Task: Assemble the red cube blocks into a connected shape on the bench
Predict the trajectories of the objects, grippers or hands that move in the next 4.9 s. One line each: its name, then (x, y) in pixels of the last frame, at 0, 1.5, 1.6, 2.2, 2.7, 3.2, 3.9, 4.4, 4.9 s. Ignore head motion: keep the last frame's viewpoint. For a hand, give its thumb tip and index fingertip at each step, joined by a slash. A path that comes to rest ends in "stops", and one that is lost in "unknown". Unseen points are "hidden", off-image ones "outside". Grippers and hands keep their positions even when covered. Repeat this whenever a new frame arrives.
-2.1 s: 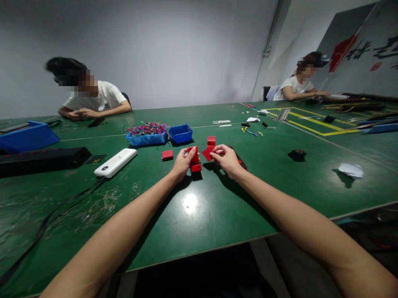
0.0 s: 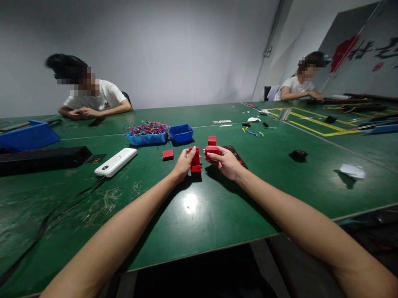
red cube block: (212, 153) (214, 156) (214, 156) (210, 158) (206, 158) (204, 160) hidden hidden hidden
left hand: (196, 147)/(195, 150) (196, 146)/(196, 150) (196, 147)/(196, 150) (203, 155)/(197, 152) (202, 160)/(201, 151) (200, 161)/(200, 151) (201, 161)/(202, 151) (200, 161)/(201, 150) (197, 158)/(200, 146)

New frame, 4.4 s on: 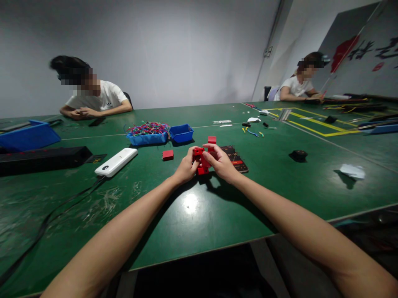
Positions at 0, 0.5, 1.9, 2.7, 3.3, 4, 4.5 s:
red cube block: hidden hidden hidden hidden (207, 169) (208, 154) (209, 151)
red cube block: (168, 155) (168, 155) (168, 154) (196, 155) hidden hidden hidden
left hand: (200, 161)/(201, 150) (197, 158)/(200, 146) (185, 157)/(177, 150) (203, 154)/(205, 152) (198, 150)/(194, 151) stops
right hand: (203, 154)/(203, 148) (204, 152)/(201, 148) (198, 163)/(197, 154) (198, 166)/(196, 152) (198, 180)/(198, 157) (203, 160)/(207, 144) (204, 159)/(207, 147)

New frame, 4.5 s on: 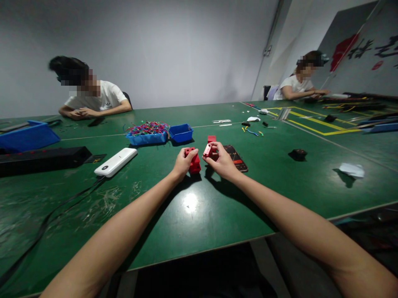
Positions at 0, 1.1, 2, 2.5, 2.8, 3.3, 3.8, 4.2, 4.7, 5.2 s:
red cube block: (208, 151) (209, 157) (207, 149) (213, 148) (214, 152) (213, 161) (214, 154) (211, 152) (208, 152) (207, 152)
right hand: (204, 158)/(207, 147) (212, 142)/(210, 159) (206, 150)/(206, 151) (216, 145)/(210, 150) (215, 146)/(211, 150) (210, 156)/(208, 158) (221, 137)/(213, 147) (214, 144)/(212, 146) (207, 151)/(213, 150) (204, 160)/(207, 148)

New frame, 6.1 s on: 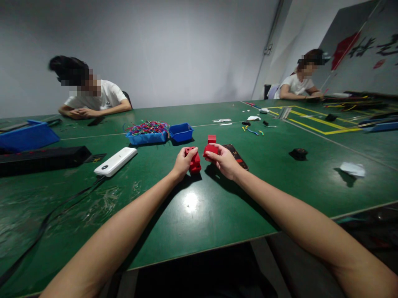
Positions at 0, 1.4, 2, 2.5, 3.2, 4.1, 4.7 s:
red cube block: (211, 151) (210, 148) (201, 154) (203, 155) stops
left hand: (197, 147)/(194, 150) (201, 151)/(197, 151) (201, 155)/(198, 152) (200, 151)/(196, 151) stops
right hand: (206, 153)/(209, 146) (205, 153)/(208, 137) (199, 163)/(197, 144) (200, 159)/(202, 147) (203, 154)/(212, 160) (205, 152)/(214, 160) (205, 152)/(214, 161)

